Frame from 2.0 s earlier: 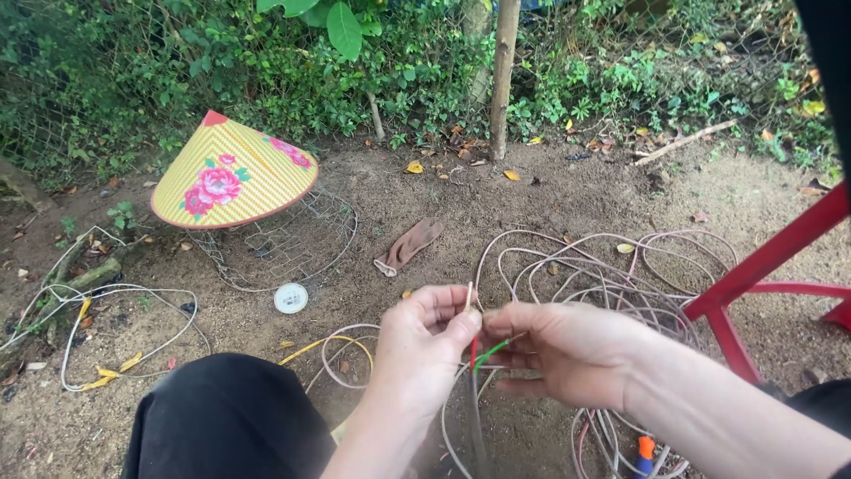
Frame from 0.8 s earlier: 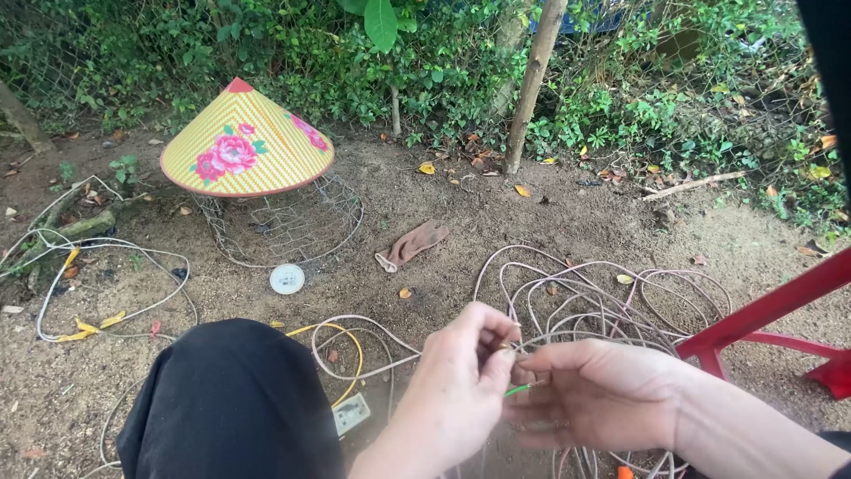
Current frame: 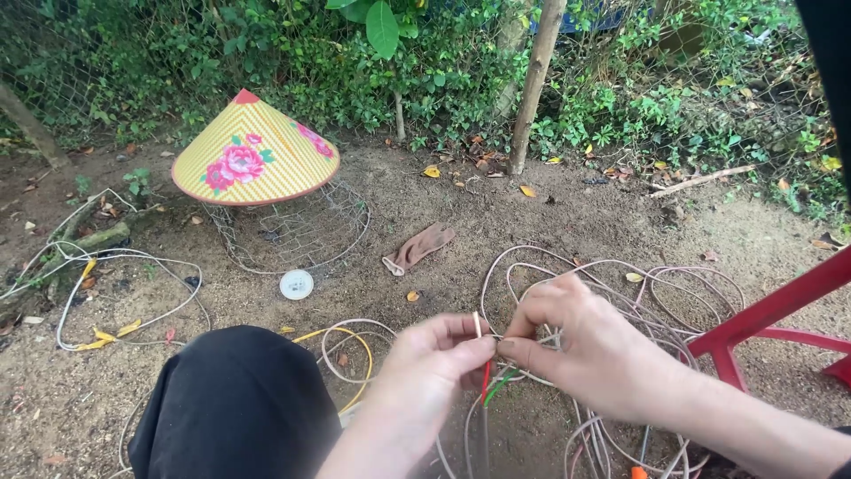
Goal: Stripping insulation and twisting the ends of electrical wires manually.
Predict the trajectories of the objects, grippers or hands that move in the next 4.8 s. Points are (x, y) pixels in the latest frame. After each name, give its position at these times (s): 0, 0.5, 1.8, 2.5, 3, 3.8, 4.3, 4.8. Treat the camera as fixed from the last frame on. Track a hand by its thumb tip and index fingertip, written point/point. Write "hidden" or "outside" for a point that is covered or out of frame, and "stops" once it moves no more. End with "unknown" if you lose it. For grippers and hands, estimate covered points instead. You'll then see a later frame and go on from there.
grey electrical cable with red and green wire ends: (485, 386) (463, 383) (470, 383) (477, 375) (492, 389) (479, 398) (485, 399) (469, 378)
left hand: (485, 347)/(493, 335) (463, 341)/(470, 332) (470, 348)/(474, 332) (468, 331)/(469, 322) (494, 358)/(495, 338) (482, 361)/(483, 342) (492, 354)/(506, 348) (471, 332)/(477, 335)
right hand: (510, 353)/(526, 358) (530, 314)/(523, 309) (524, 304)/(534, 318) (502, 340)/(501, 337) (506, 350)/(510, 357) (510, 362)/(515, 372) (515, 361)/(510, 383) (550, 300)/(533, 279)

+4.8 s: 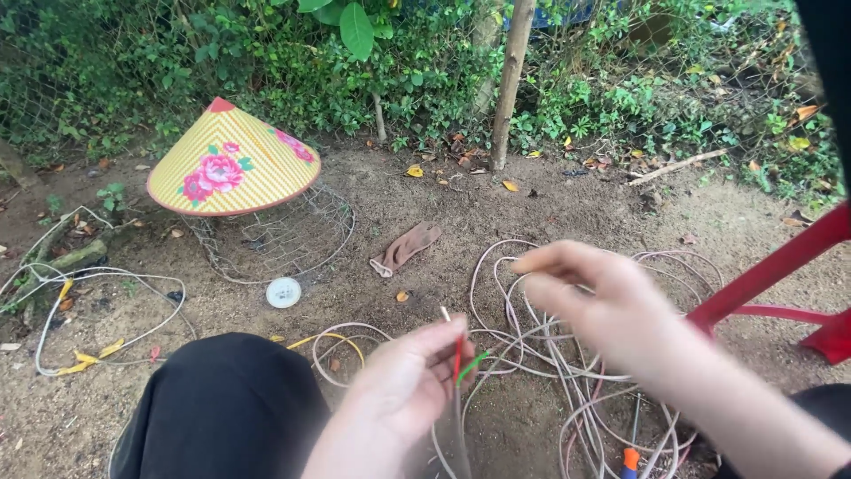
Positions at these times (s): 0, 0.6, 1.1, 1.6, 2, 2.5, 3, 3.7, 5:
grey electrical cable with red and green wire ends: (457, 370) (476, 398) (464, 379) (494, 387) (493, 383) (495, 383) (505, 386) (510, 381) (495, 396)
left hand: (456, 324)/(463, 327) (478, 359)/(487, 346) (469, 338)/(475, 328) (497, 348)/(501, 340) (501, 350)/(510, 334) (501, 354)/(514, 335) (489, 336)/(497, 338) (484, 337)/(492, 337) (492, 361)/(496, 354)
right hand: (532, 288)/(515, 268) (505, 363)/(494, 373) (525, 330)/(514, 328) (526, 365)/(525, 362) (525, 351)/(521, 367) (532, 355)/(523, 367) (523, 355)/(521, 353) (518, 353)/(518, 349) (512, 364)/(511, 382)

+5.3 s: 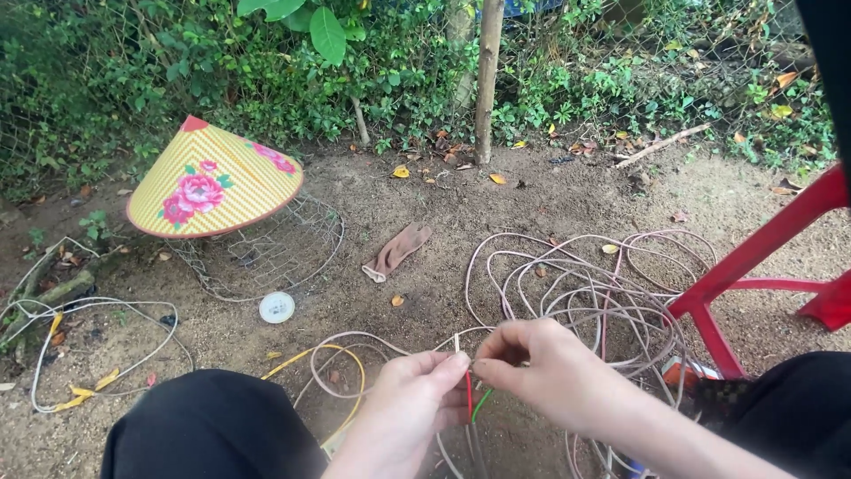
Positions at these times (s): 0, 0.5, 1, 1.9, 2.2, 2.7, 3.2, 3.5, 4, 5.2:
grey electrical cable with red and green wire ends: (471, 402) (468, 390) (472, 388) (454, 404) (457, 411) (449, 390) (453, 366) (446, 364) (448, 358) (469, 368)
left hand: (455, 361)/(474, 368) (453, 352)/(474, 357) (461, 354)/(467, 352) (444, 372)/(448, 371) (444, 373)/(459, 377) (444, 356)/(449, 355) (447, 332)/(453, 323) (437, 333)/(441, 326) (438, 324)/(438, 309) (460, 335)/(463, 326)
right hand: (487, 373)/(486, 381) (479, 360)/(476, 354) (478, 357)/(476, 368) (460, 374)/(459, 384) (463, 384)/(461, 377) (459, 360)/(454, 372) (472, 340)/(471, 333) (475, 349)/(480, 347) (462, 336)/(457, 337) (476, 334)/(472, 341)

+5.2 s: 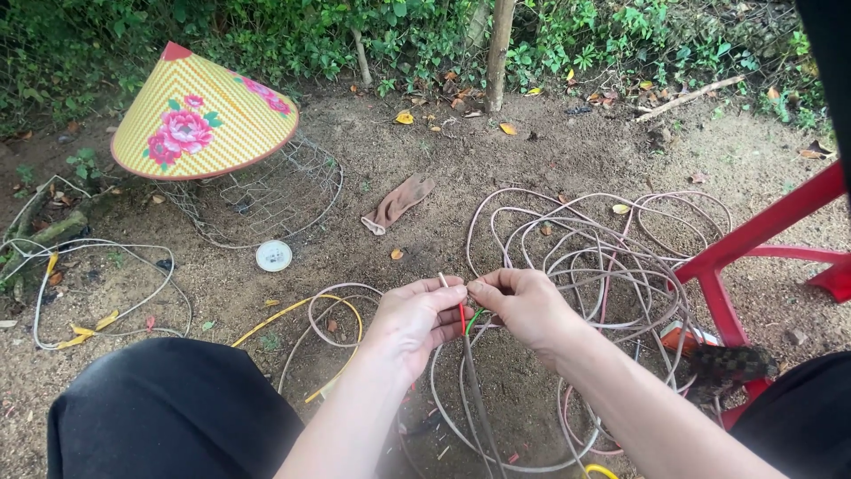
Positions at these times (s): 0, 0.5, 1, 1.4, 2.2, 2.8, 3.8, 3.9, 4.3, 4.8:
grey electrical cable with red and green wire ends: (465, 325) (447, 322) (454, 328) (454, 335) (436, 314) (457, 318) (458, 313) (461, 313) stops
left hand: (458, 291)/(461, 282) (444, 289)/(444, 282) (444, 296)/(447, 290) (450, 305)/(452, 300) (418, 277)/(428, 281) (425, 277)/(441, 279) (436, 283)/(445, 271) (438, 283)/(449, 275) (444, 284)/(451, 279) (453, 280)/(464, 273)
right hand: (474, 290)/(470, 298) (467, 290)/(458, 262) (466, 299)/(463, 306) (467, 310)/(465, 315) (522, 254)/(525, 259) (455, 292)/(446, 291) (495, 253)/(480, 249) (487, 264)/(474, 256) (480, 281)/(477, 283) (471, 264)/(472, 262)

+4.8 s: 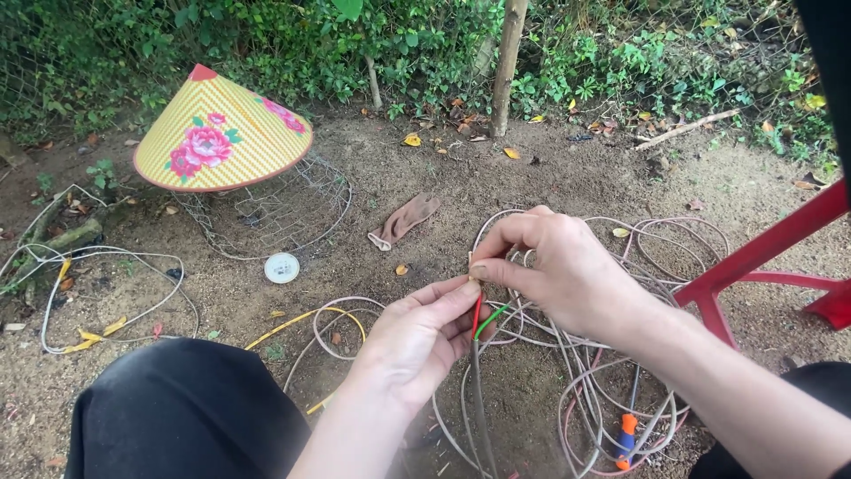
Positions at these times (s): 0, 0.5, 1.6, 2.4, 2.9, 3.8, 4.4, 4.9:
grey electrical cable with red and green wire ends: (476, 325) (478, 328) (474, 331) (457, 338) (453, 343) (446, 359) (384, 375) (375, 375)
left hand: (466, 289)/(476, 284) (468, 295)/(476, 287) (464, 294)/(469, 282) (456, 304)/(454, 294) (456, 307)/(455, 298) (449, 325)/(456, 312) (379, 342)/(383, 328) (365, 346)/(367, 329)
right hand: (484, 274)/(485, 272) (485, 282)/(489, 278) (477, 279)/(483, 300) (471, 288)/(472, 305) (470, 304)/(472, 320) (475, 327)/(478, 336) (402, 343)/(408, 345) (385, 348)/(387, 359)

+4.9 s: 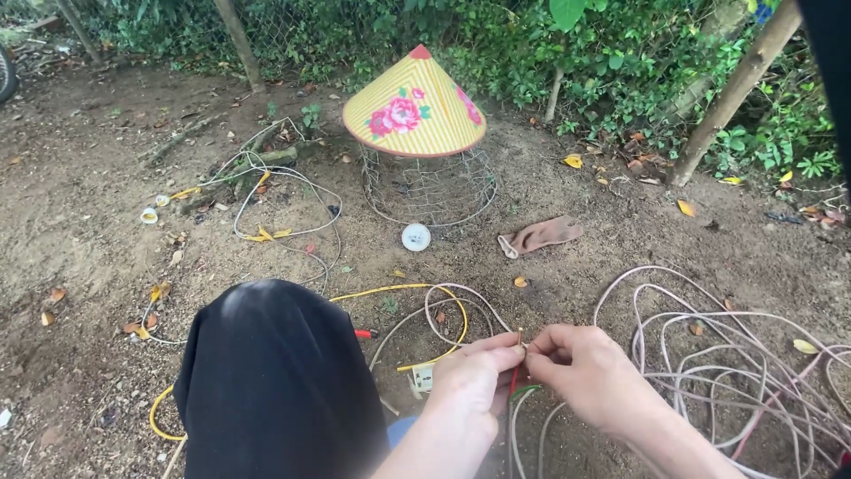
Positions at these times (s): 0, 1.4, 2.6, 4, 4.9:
grey electrical cable with red and green wire ends: (513, 386) (565, 400) (606, 436) (681, 437) (671, 399)
left hand: (513, 354)/(517, 339) (559, 359)/(564, 349) (601, 398)/(613, 396) (672, 386)/(682, 393) (666, 344)/(670, 331)
right hand: (534, 366)/(530, 376) (591, 380)/(585, 373) (633, 419)/(629, 422) (723, 414)/(718, 405) (722, 376)/(693, 360)

